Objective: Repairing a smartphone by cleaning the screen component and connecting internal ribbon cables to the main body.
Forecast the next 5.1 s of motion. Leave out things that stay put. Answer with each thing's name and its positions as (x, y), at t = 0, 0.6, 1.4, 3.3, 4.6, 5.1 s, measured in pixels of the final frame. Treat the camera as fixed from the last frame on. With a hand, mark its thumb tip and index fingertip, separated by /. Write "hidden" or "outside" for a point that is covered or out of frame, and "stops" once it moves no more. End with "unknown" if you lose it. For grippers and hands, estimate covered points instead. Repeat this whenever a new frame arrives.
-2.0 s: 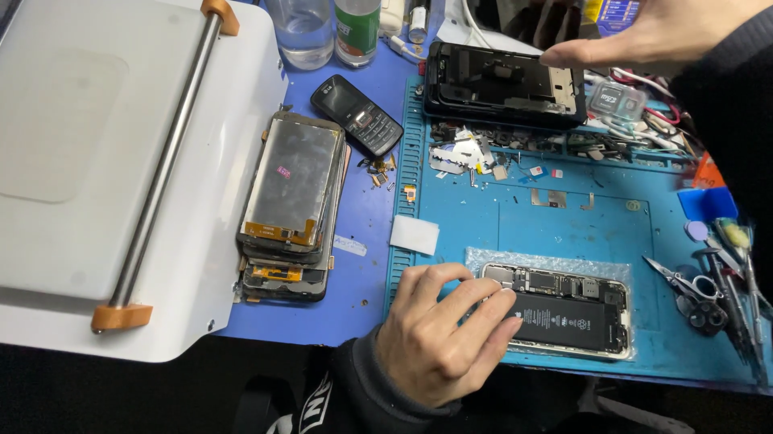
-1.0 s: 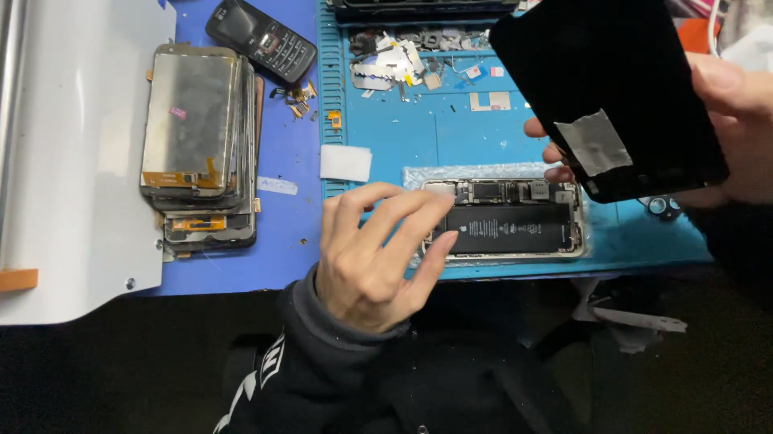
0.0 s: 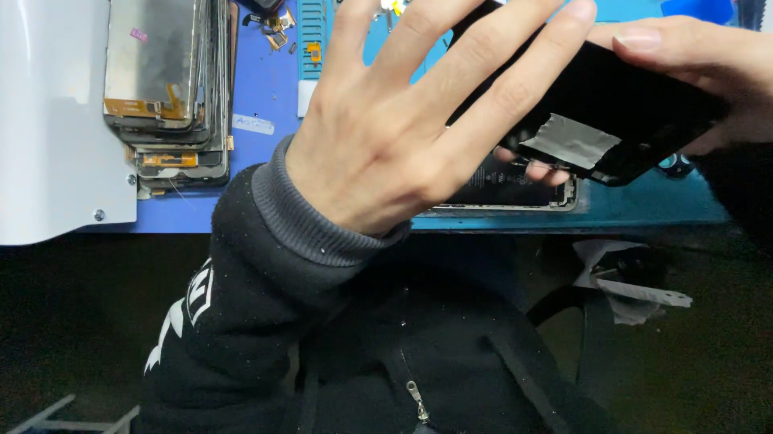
black phone screen assembly with silver tape and ribbon cables: (580, 96) (521, 78) (533, 57) hidden hidden hidden
left hand: (480, 123)/(542, 13) (444, 153)/(449, 19) (430, 111)/(460, 14) unknown
right hand: (632, 18)/(530, 63) (640, 52)/(558, 27) (607, 124)/(596, 51) (613, 183)/(628, 163) (551, 182)/(521, 151) (547, 169)/(524, 141)

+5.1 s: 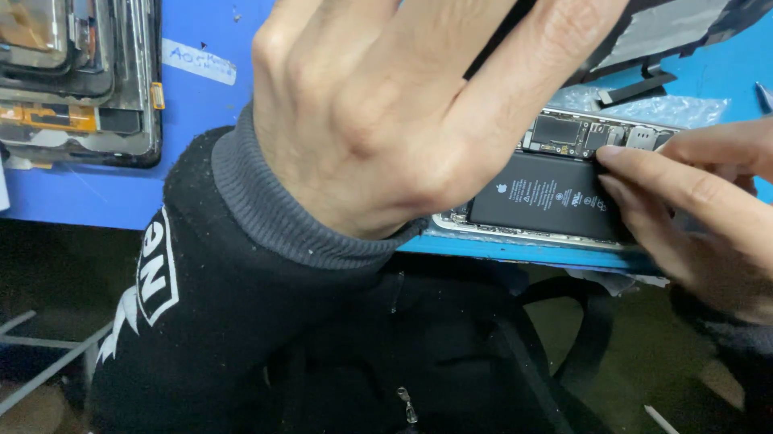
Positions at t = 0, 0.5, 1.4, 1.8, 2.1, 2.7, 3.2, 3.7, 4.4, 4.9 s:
right hand: (618, 185)/(606, 149) (617, 183)/(594, 138) (611, 196)/(600, 164) (610, 199)/(595, 169) (614, 208)/(593, 172) (625, 210)/(598, 174) (639, 210)/(604, 161) (636, 221)/(610, 171) (607, 227)/(615, 174) (592, 214)/(608, 169)

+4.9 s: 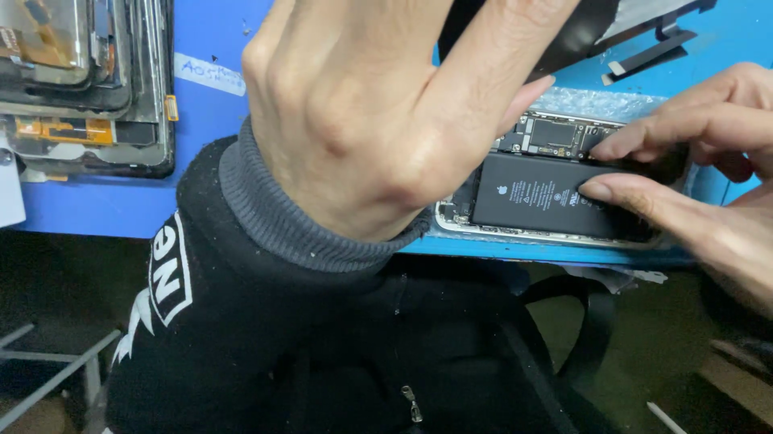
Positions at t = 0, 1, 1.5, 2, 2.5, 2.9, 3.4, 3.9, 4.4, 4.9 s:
right hand: (600, 195)/(617, 150) (611, 196)/(615, 142) (610, 187)/(606, 136) (655, 173)/(630, 138) (666, 178)/(629, 141) (688, 166)/(644, 146) (647, 167)/(610, 140) (641, 169)/(609, 134) (650, 201)/(626, 148) (645, 173)/(616, 126)

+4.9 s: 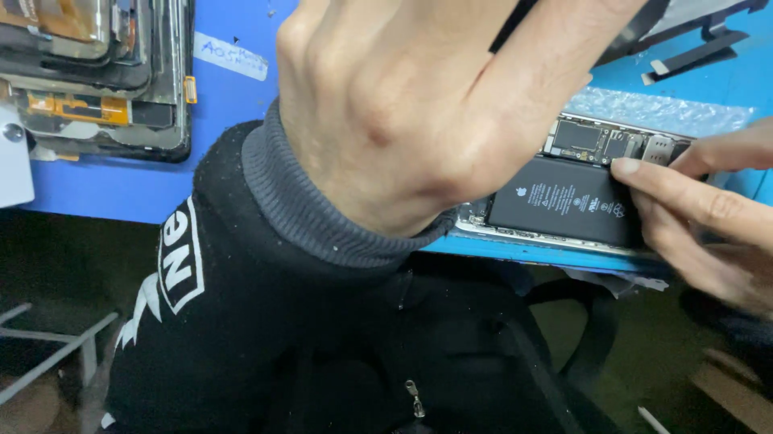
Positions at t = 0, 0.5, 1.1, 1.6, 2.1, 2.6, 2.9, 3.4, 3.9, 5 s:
black phone screen assembly with silver tape and ribbon cables: hidden hidden hidden hidden hidden (603, 61) (599, 68) (677, 84) (684, 79) (731, 86)
right hand: (655, 204)/(625, 159) (642, 213)/(611, 168) (674, 235)/(609, 167) (679, 241)/(616, 174) (656, 235)/(611, 173) (758, 167)/outside (728, 157)/(749, 116) (661, 181)/(651, 168) (637, 191)/(616, 156) (673, 247)/(635, 170)

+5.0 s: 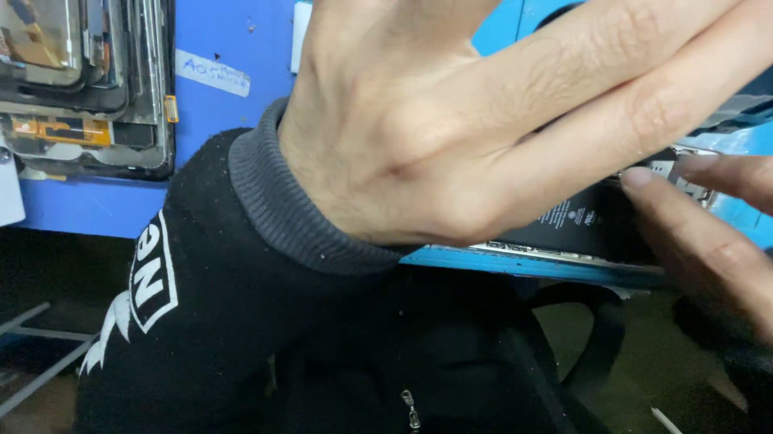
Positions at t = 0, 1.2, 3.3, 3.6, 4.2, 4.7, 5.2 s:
black phone screen assembly with silver tape and ribbon cables: (737, 111) (703, 106) (694, 103) (684, 111) (673, 114) (667, 113) (720, 101)
left hand: (484, 45)/(589, 4) (498, 43)/outside (494, 57)/(610, 5) (418, 56)/(485, 16) (513, 78)/(631, 26) (507, 71)/(617, 20) (330, 37)/(358, 14)
right hand: (681, 265)/(637, 187) (677, 236)/(628, 176) (636, 198)/(607, 144) (655, 223)/(616, 174) (663, 209)/(625, 161) (648, 242)/(602, 190) (647, 229)/(600, 182)

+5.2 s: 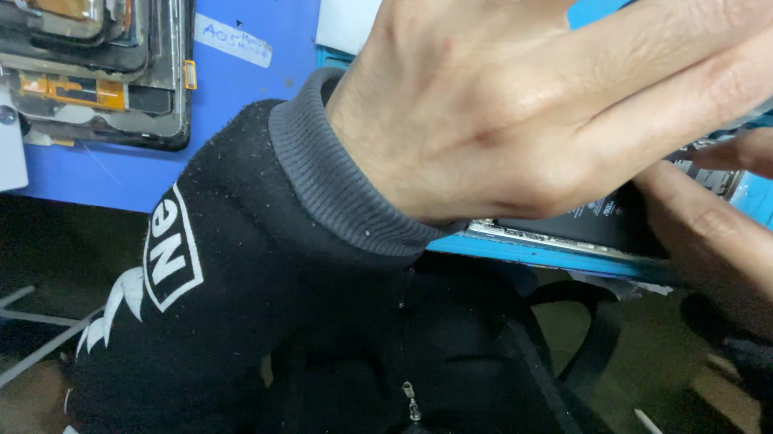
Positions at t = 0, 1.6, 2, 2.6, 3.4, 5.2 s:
black phone screen assembly with silver tape and ribbon cables: (756, 115) (767, 107) (760, 104) (750, 98) (739, 89) (705, 98)
left hand: (358, 19)/outside (474, 61)/(558, 31) (568, 55)/(713, 8) (568, 59)/(731, 20) (563, 63)/(715, 23) (548, 59)/(705, 41)

